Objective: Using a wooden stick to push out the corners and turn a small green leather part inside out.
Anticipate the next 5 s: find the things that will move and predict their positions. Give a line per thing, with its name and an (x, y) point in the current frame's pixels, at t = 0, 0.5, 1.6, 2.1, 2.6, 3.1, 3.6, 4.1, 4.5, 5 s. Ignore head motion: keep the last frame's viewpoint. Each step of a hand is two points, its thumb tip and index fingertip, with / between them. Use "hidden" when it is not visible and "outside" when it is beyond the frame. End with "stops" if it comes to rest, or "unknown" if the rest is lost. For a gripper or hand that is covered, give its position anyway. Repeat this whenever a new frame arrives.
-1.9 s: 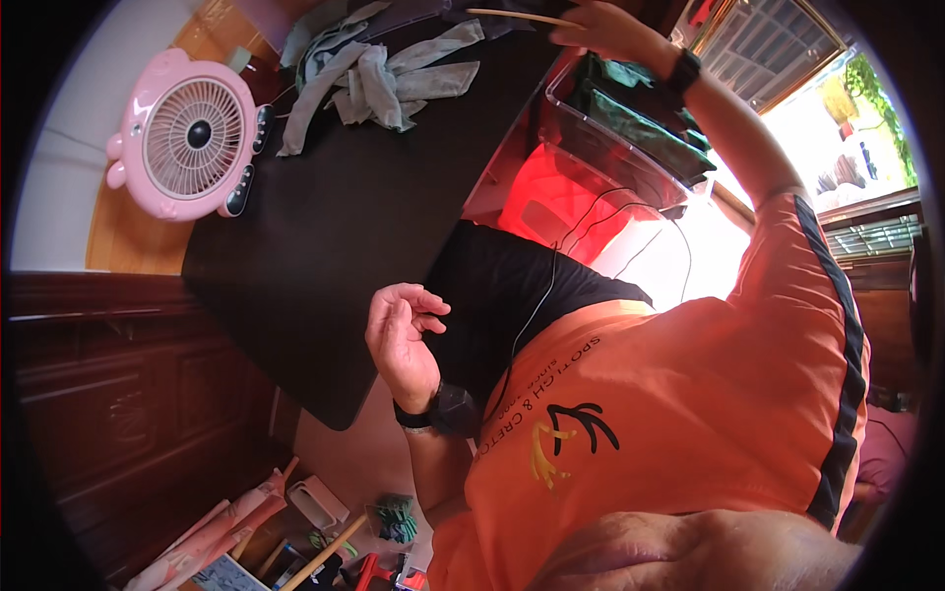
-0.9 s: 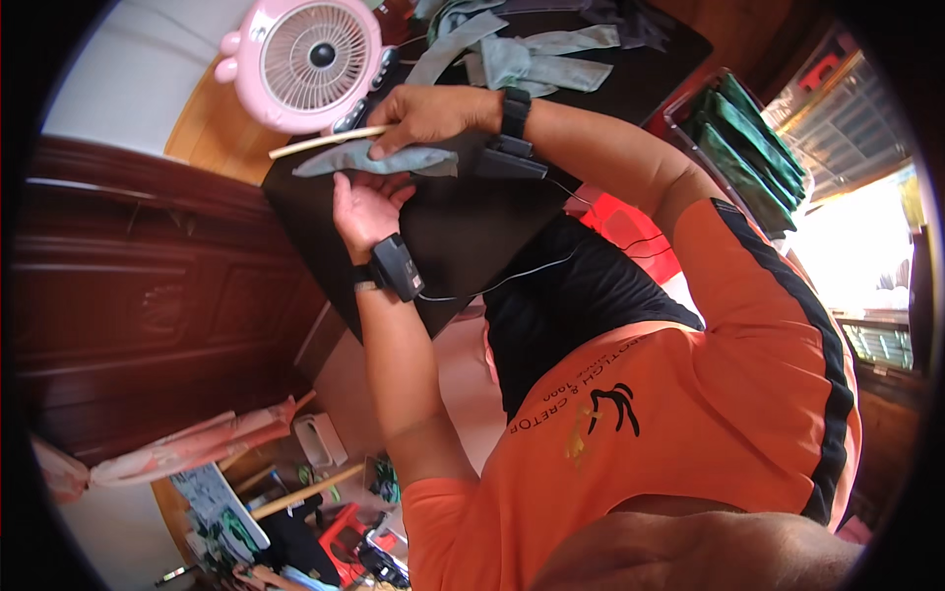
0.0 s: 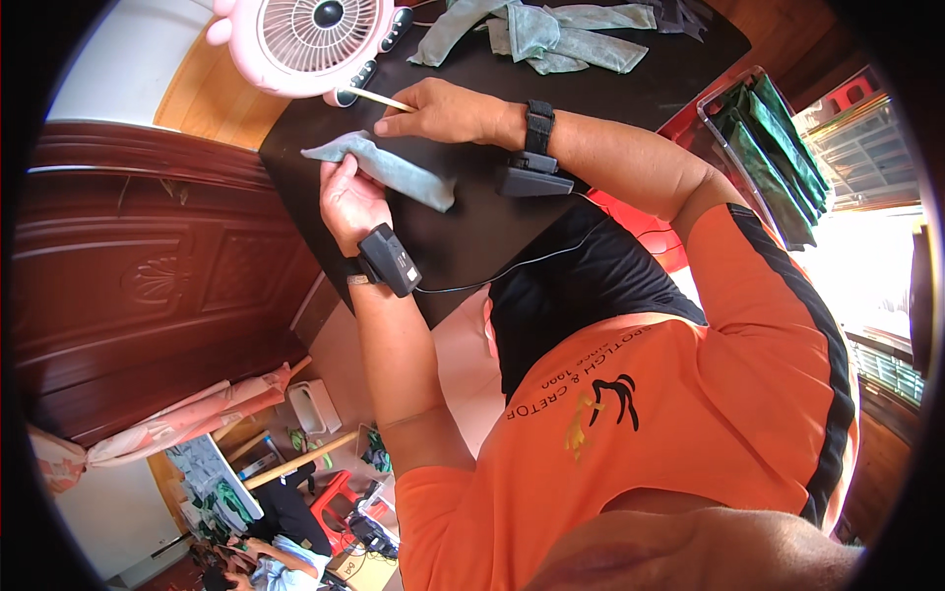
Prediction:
thin wooden stick: (399, 105) (390, 106) (383, 104) (378, 113) (369, 123) (367, 125) (367, 133) (355, 127) (355, 127) (365, 160)
green leather part with pale lining: (380, 165) (388, 168) (421, 177) (412, 171) (427, 178) (424, 183) (410, 181) (402, 177) (391, 182) (372, 136)
left hand: (346, 156)/(344, 133) (360, 154)/(359, 133) (398, 143)/(402, 144) (384, 147)/(391, 146) (401, 145)/(404, 142) (387, 153)/(394, 149) (374, 153)/(378, 139) (374, 147)/(379, 138) (354, 146)/(354, 133) (343, 150)/(343, 140)
right hand: (378, 135)/(392, 134) (387, 137)/(392, 143) (385, 140)/(398, 142) (384, 139)/(403, 148) (392, 144)/(406, 151) (390, 147)/(407, 151) (390, 148)/(396, 138) (384, 147)/(392, 139) (377, 172)/(385, 142) (382, 180)/(389, 163)

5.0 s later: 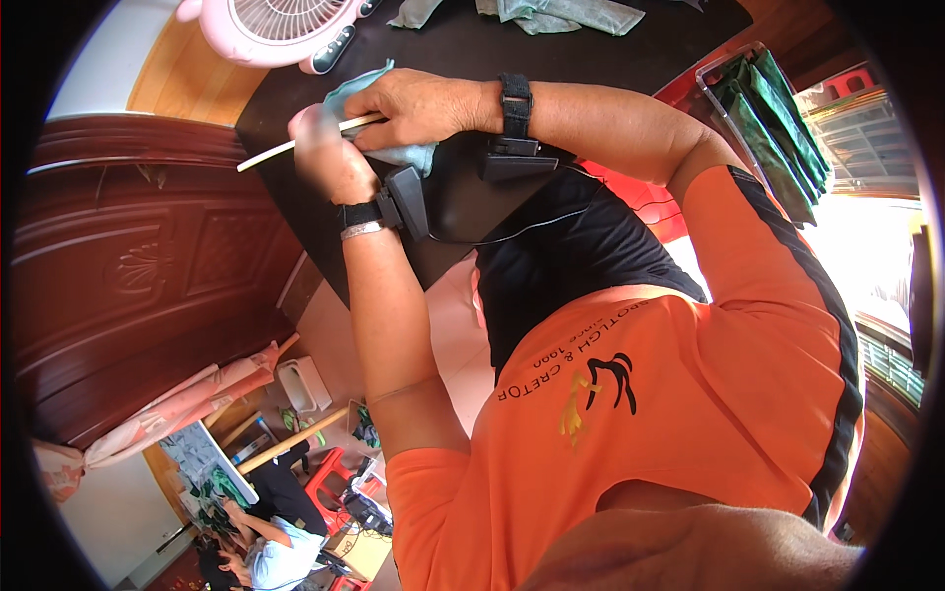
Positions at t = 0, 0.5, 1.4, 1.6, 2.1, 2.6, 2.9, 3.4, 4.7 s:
thin wooden stick: (343, 126) (355, 95) (343, 106) (341, 96) (344, 106) (359, 94) (359, 79) (365, 96) (341, 91)
green leather part with pale lining: (351, 100) (348, 108) (354, 121) (347, 110) (337, 121) (356, 125) (369, 115) (345, 118) (348, 117)
left hand: (321, 117)/(321, 107) (331, 122)/(333, 101) (334, 122)/(346, 97) (354, 112)/(351, 98) (332, 125)/(330, 104) (332, 130)/(338, 110) (359, 123)/(362, 96) (330, 124)/(316, 112) (345, 121)/(343, 110)
right hand: (361, 145)/(369, 128) (373, 106)/(370, 88) (369, 123)/(352, 97) (369, 116)/(363, 95) (366, 121)/(365, 101) (374, 106)/(380, 93) (373, 93)/(383, 80) (371, 111)/(376, 95) (367, 99)/(374, 85)

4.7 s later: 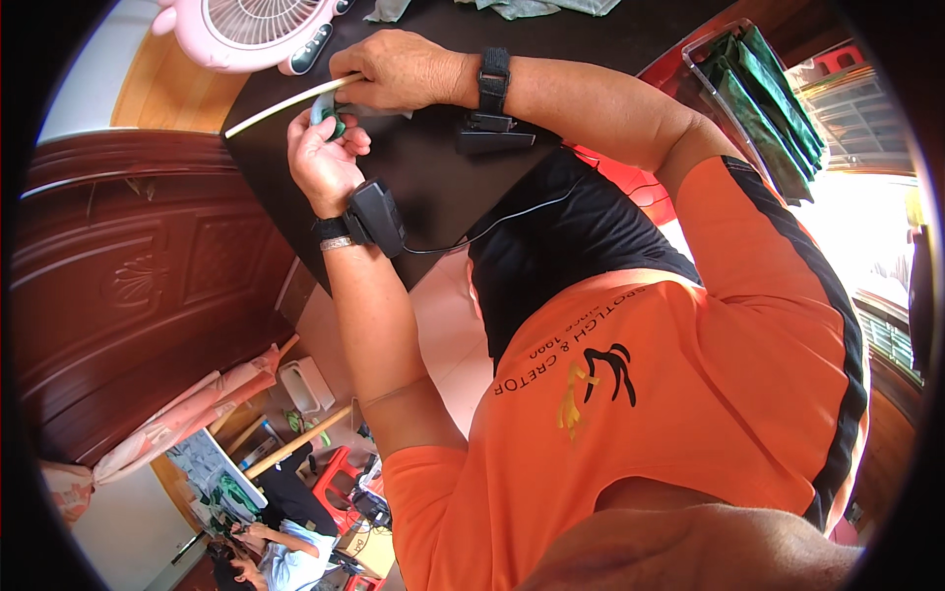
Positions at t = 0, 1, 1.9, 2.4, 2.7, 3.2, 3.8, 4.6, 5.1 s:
thin wooden stick: (319, 90) (327, 93) (321, 106) (295, 124) (325, 183) (374, 187) (416, 179) (440, 199) hidden
green leather part with pale lining: (328, 115) (337, 121) (294, 163) (283, 158) (271, 180) (325, 177) (385, 178) (407, 206) (424, 209)
left hand: (325, 119)/(323, 108) (316, 122)/(313, 109) (230, 186)/(242, 155) (241, 160)/(250, 130) (269, 200)/(282, 155) (328, 197)/(327, 169) (320, 205)/(308, 172) (327, 215)/(309, 173) (323, 214)/(335, 197)
right hand: (345, 96)/(352, 81) (346, 99)/(353, 86) (347, 97)/(354, 86) (319, 118)/(329, 104) (339, 179)/(354, 194) (396, 190)/(400, 202) (421, 179)/(428, 194) (447, 195)/(453, 219) (452, 193)/(459, 222)

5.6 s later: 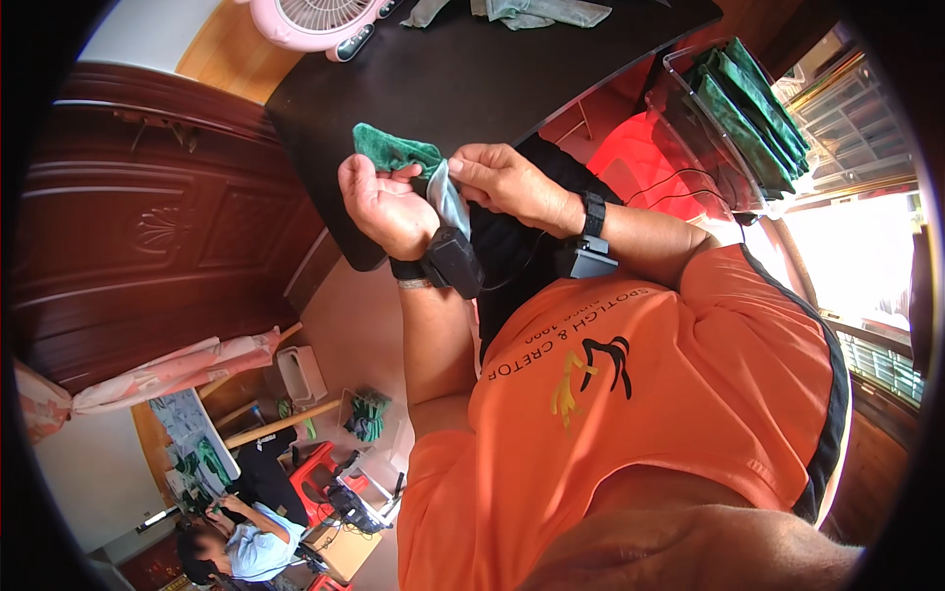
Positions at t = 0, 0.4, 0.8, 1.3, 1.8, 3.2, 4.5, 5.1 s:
green leather part with pale lining: (425, 163) (426, 163) (430, 159) (439, 164) (445, 164) (459, 203) (443, 163) (442, 184)
left hand: (350, 160)/(363, 150) (357, 151)/(368, 138) (364, 154)/(379, 141) (365, 162)/(391, 147) (368, 152)/(403, 148) (330, 169)/(377, 166) (378, 187)/(367, 160) (371, 180)/(393, 172)
right hand: (450, 162)/(453, 188) (453, 164)/(456, 184) (457, 157)/(458, 174) (469, 148)/(469, 144) (480, 154)/(482, 146) (496, 194)/(497, 193) (490, 168)/(492, 174) (485, 179)/(486, 194)

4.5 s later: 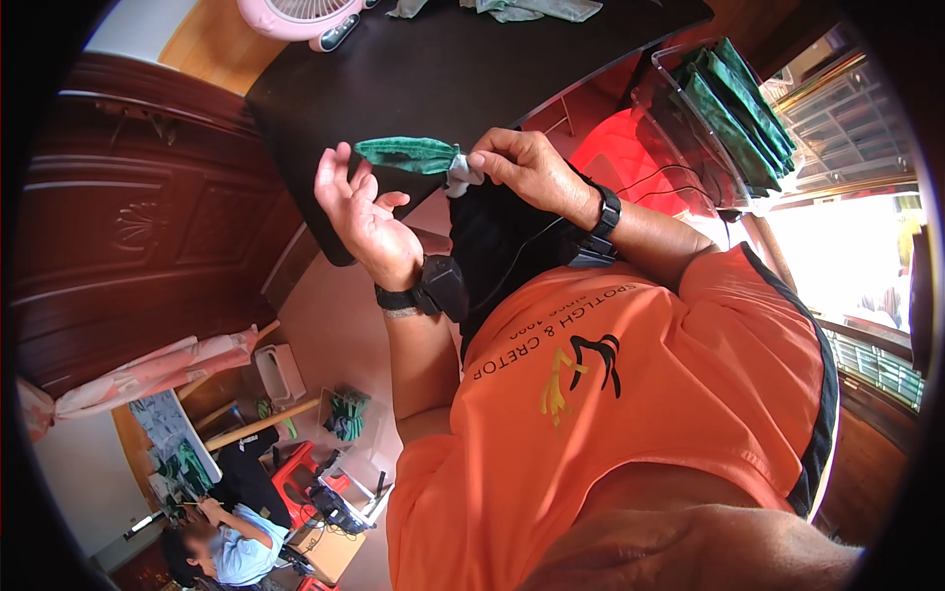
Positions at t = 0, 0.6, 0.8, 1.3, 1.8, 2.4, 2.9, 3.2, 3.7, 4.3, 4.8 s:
thin wooden stick: hidden hidden hidden hidden (453, 110) (400, 67) (387, 80) (412, 86) (365, 231) (425, 156) (441, 165)
green leather part with pale lining: (424, 155) (423, 176) (426, 172) (410, 155) (372, 167) (420, 142) (437, 150) (388, 159) (360, 178) (366, 164) (391, 164)
left hand: (356, 180)/(345, 152) (349, 173)/(373, 164) (363, 160)/(390, 154) (395, 155)/(397, 135) (350, 161)/(357, 144) (449, 168)/(423, 151) (461, 187)/(466, 169) (372, 169)/(377, 156) (369, 156)/(359, 163) (331, 165)/(326, 166) (351, 171)/(358, 170)
right hand: (472, 161)/(473, 167) (467, 171)/(468, 188) (462, 172)/(463, 189) (458, 159)/(458, 177) (464, 141)/(468, 139) (385, 111)/(390, 112) (379, 119)/(382, 118) (384, 114)/(387, 119) (383, 207)/(373, 195) (454, 161)/(444, 147) (466, 170)/(453, 167)

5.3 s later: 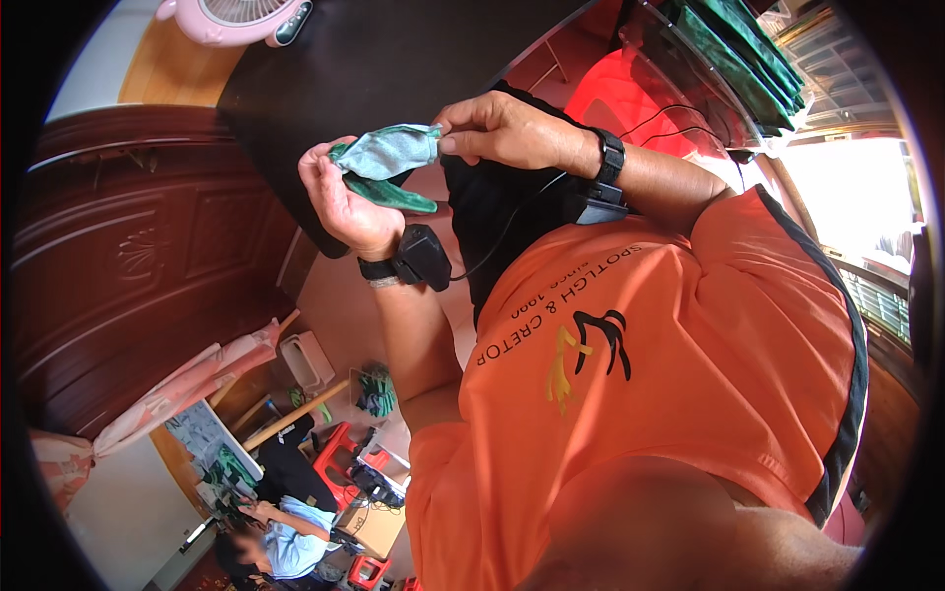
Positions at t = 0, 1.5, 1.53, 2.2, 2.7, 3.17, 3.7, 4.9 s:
thin wooden stick: (440, 134) (448, 91) (444, 100) (428, 147) (413, 146) (422, 151) (424, 145) (427, 123)
green leather part with pale lining: (378, 160) (339, 168) (343, 165) (384, 137) (371, 169) (360, 177) (387, 158) (386, 123)
left hand: (316, 165)/(330, 145) (293, 169)/(308, 156) (294, 168)/(310, 155) (407, 131)/(373, 104) (318, 158)/(334, 139) (307, 162)/(322, 140) (373, 136)/(359, 120) (411, 134)/(387, 107)
right hand: (441, 146)/(431, 149) (496, 103)/(487, 97) (495, 105)/(485, 99) (435, 150)/(433, 163) (448, 149)/(442, 140) (463, 154)/(455, 147) (451, 149)/(446, 147) (435, 126)/(433, 132)

